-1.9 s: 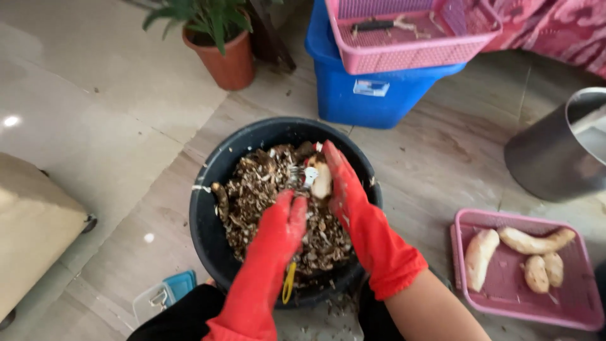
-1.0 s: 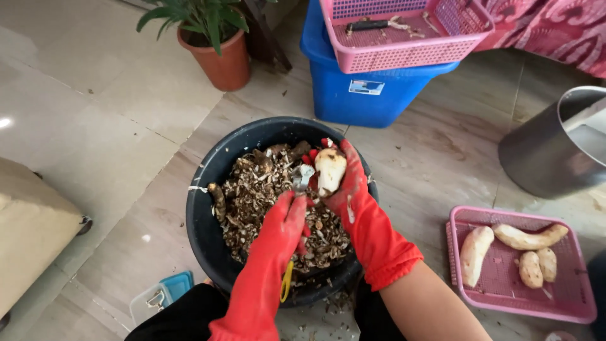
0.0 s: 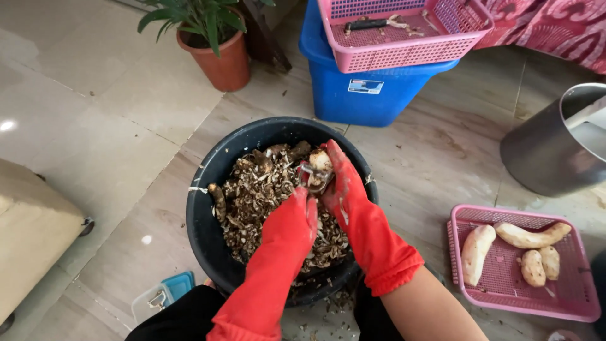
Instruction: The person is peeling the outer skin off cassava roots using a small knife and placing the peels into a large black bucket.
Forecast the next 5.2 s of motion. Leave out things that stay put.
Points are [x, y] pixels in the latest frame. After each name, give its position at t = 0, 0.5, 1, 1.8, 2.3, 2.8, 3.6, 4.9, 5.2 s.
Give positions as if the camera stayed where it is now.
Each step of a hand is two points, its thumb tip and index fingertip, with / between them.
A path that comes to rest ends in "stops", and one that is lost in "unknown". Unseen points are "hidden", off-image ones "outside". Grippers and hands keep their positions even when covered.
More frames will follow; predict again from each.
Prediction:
pale peeled cassava piece: [320, 165] [313, 165] [316, 174] [306, 182] [326, 161] [327, 163] [332, 167] [325, 172] [310, 176]
metal vegetable peeler: [311, 182] [307, 180] [302, 174] [301, 190] [303, 216] [294, 205] hidden [259, 264] [259, 264]
small knife: hidden hidden hidden hidden hidden hidden hidden [278, 201] [295, 165]
left hand: [313, 199]/[306, 194] [309, 197]/[301, 190] [305, 190]/[299, 189] [305, 207]/[300, 207] [301, 235]/[294, 233] [296, 219]/[288, 216] [294, 242]/[290, 245] [271, 213]/[274, 210] [277, 185]/[280, 150]
right hand: [332, 143]/[321, 149] [320, 146]/[319, 144] [325, 145]/[314, 148] [315, 160]/[310, 161] [341, 134]/[329, 140] [336, 135]/[336, 136] [332, 146]/[332, 144] [328, 149]/[320, 162] [309, 152]/[304, 160]

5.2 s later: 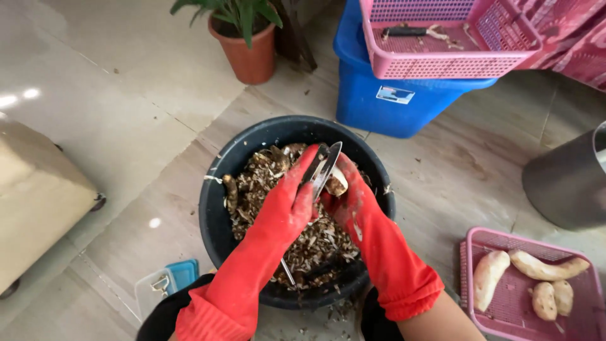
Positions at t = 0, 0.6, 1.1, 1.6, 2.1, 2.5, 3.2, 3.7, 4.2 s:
pale peeled cassava piece: [333, 180] [325, 184] [321, 176] [328, 169] [321, 174] [317, 183] [319, 180] [319, 174] [319, 173]
small knife: [326, 168] [322, 170] [333, 180] [271, 158] [294, 159] [297, 168] [306, 176] [313, 173] [320, 185]
left hand: [305, 187]/[313, 151] [341, 198]/[311, 142] [337, 197]/[329, 155] [270, 169]/[262, 156] [313, 177]/[290, 169] [328, 194]/[284, 162] [328, 190]/[302, 195] [328, 191]/[302, 184] [326, 193]/[303, 193]
right hand: [337, 156]/[328, 163] [323, 161]/[316, 162] [329, 162]/[318, 165] [322, 160]/[323, 146] [291, 197]/[303, 153] [302, 189]/[307, 161] [298, 194]/[311, 164] [307, 187]/[313, 154] [310, 192]/[318, 161]

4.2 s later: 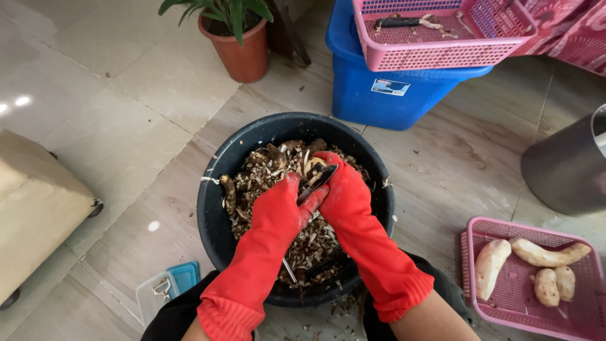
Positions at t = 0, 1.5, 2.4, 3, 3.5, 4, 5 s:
pale peeled cassava piece: [315, 170] [319, 174] [323, 174] [323, 171] [328, 170] [319, 183] [326, 175]
small knife: [317, 183] [311, 166] [314, 170] [274, 157] [318, 176] [312, 158] [324, 182]
left hand: [323, 190]/[300, 192] [323, 186]/[299, 180] [320, 182]/[301, 185] [268, 176]/[267, 163] [319, 193]/[307, 154] [328, 177]/[312, 166] [326, 199]/[308, 156]
right hand: [307, 190]/[314, 158] [308, 190]/[312, 161] [307, 187]/[319, 158] [339, 147]/[314, 153] [340, 142]/[324, 135] [328, 161]/[313, 151] [339, 149]/[313, 154]

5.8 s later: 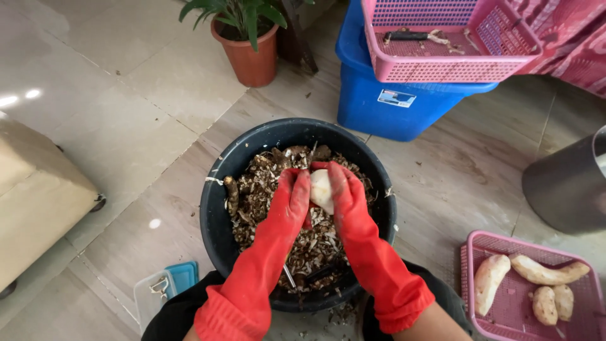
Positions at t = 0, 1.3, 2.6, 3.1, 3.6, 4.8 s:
pale peeled cassava piece: [322, 189] [329, 186] [337, 190] stops
small knife: [311, 161] [313, 166] [332, 170] [328, 174] [328, 168] [334, 194]
left hand: [306, 175]/[310, 176] [315, 179]/[318, 173] [340, 192]/[336, 170] [331, 196]/[334, 178] [336, 191]/[335, 171] [337, 212]/[322, 170]
right hand: [326, 163]/[310, 161] [341, 166]/[314, 160] [341, 165]/[322, 163] [342, 172]/[323, 162] [341, 174]/[329, 173] [367, 157]/[328, 168]

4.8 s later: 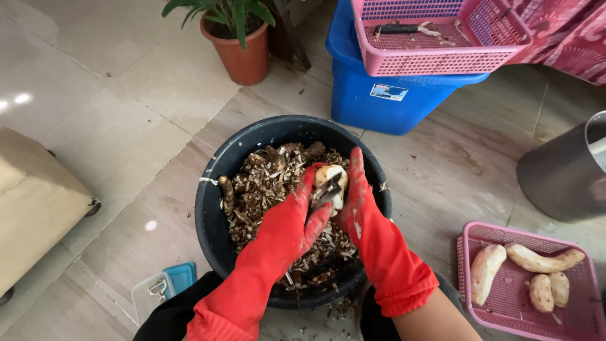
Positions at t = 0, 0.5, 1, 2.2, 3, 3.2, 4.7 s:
pale peeled cassava piece: [330, 184] [329, 193] [335, 179] [338, 180] [331, 175] [336, 168] [329, 182]
small knife: [326, 190] [322, 188] [336, 207] [326, 177] [313, 180] [324, 194] [327, 210]
left hand: [328, 209]/[313, 167] [330, 201]/[320, 166] [335, 221]/[320, 171] [329, 210]/[328, 171] [307, 186]/[313, 179] [325, 208]/[317, 179] [320, 227]/[319, 197]
right hand: [358, 152]/[319, 164] [329, 155]/[312, 174] [333, 174]/[333, 162] [346, 151]/[322, 159] [349, 150]/[333, 156] [359, 150]/[333, 161] [337, 154]/[321, 158]

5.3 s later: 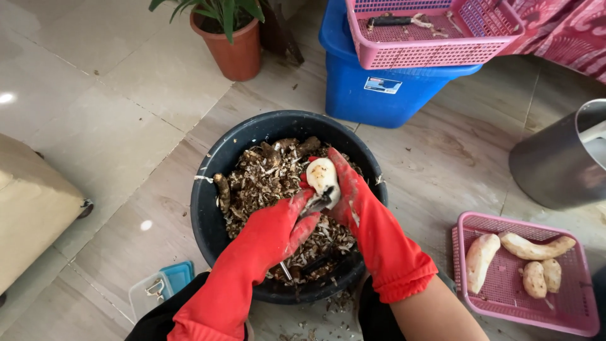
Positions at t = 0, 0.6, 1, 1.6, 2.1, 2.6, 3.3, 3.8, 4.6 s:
pale peeled cassava piece: [323, 180] [412, 169] [479, 297] hidden hidden hidden hidden [531, 327] [531, 327]
small knife: [317, 203] [275, 191] [273, 209] [254, 201] [255, 199] [239, 184] [280, 175] [290, 186] [303, 189]
brown unpeeled cassava piece: hidden hidden hidden hidden [300, 197] [317, 225] [305, 194] [307, 199] [313, 200]
left hand: [316, 219]/[311, 197] [282, 198]/[283, 177] [281, 215]/[271, 208] [264, 206]/[255, 205] [262, 209]/[245, 190] [242, 197]/[226, 178] [267, 192]/[264, 150] [319, 221]/[275, 146] [324, 219]/[291, 160]
right hand: [333, 153]/[312, 161] [410, 149]/[405, 156] [470, 266]/[460, 273] [360, 202]/[367, 183] [296, 199]/[300, 192] [315, 217]/[312, 223] [282, 220]/[283, 180] [279, 225]/[287, 193] [290, 220]/[293, 195]

